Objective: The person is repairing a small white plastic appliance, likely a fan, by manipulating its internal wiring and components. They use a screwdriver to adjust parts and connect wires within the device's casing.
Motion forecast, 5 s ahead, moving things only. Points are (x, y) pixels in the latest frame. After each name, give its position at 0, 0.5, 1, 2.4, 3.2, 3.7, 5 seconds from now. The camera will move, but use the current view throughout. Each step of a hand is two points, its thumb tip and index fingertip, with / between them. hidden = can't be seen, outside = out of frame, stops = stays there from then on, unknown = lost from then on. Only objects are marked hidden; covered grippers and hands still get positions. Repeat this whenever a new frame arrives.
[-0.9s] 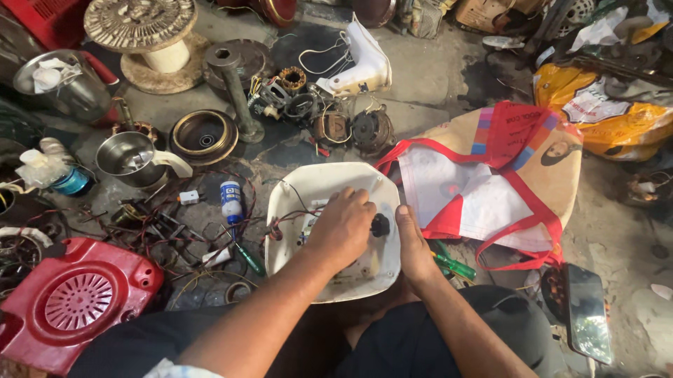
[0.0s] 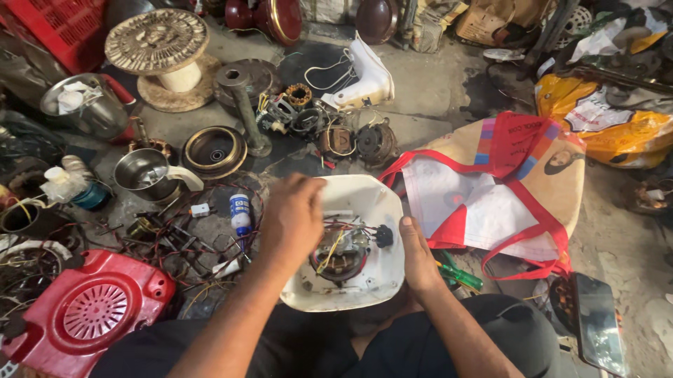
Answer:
left hand: (322, 196)/(323, 187) (305, 210)/(293, 213) (327, 200)/(321, 192) (327, 241)/(320, 226) (330, 239)/(328, 232) (358, 286)/(365, 275) (357, 271)/(347, 270)
right hand: (408, 220)/(389, 217) (409, 219)/(391, 218) (406, 220)/(389, 218) (406, 218)/(388, 218) (406, 219)/(390, 215) (408, 219)/(389, 219) (397, 232)/(383, 226)

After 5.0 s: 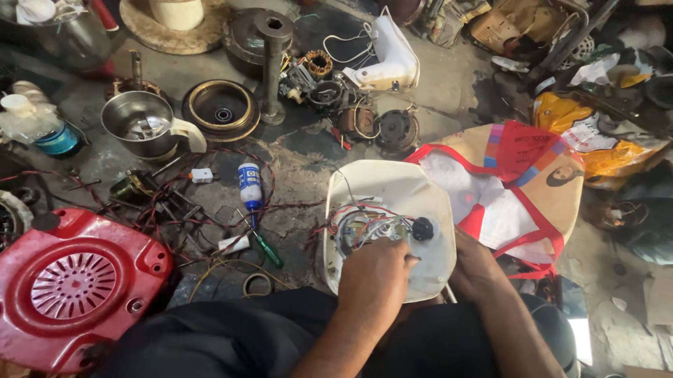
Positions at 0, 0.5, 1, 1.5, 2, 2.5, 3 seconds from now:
white plastic appliance casing with motor and wiring: (389, 231) (389, 229) (393, 233) (395, 262) (402, 248) (407, 246) (410, 242)
left hand: (418, 263)/(404, 260) (414, 263)/(400, 261) (408, 264)/(399, 262) (420, 303)/(421, 300) (426, 306)/(426, 301) (424, 303)/(424, 297) (438, 303)/(436, 297)
right hand: (441, 226)/(421, 218) (444, 225)/(422, 219) (451, 219)/(425, 219) (467, 234)/(434, 231) (470, 231)/(437, 228) stops

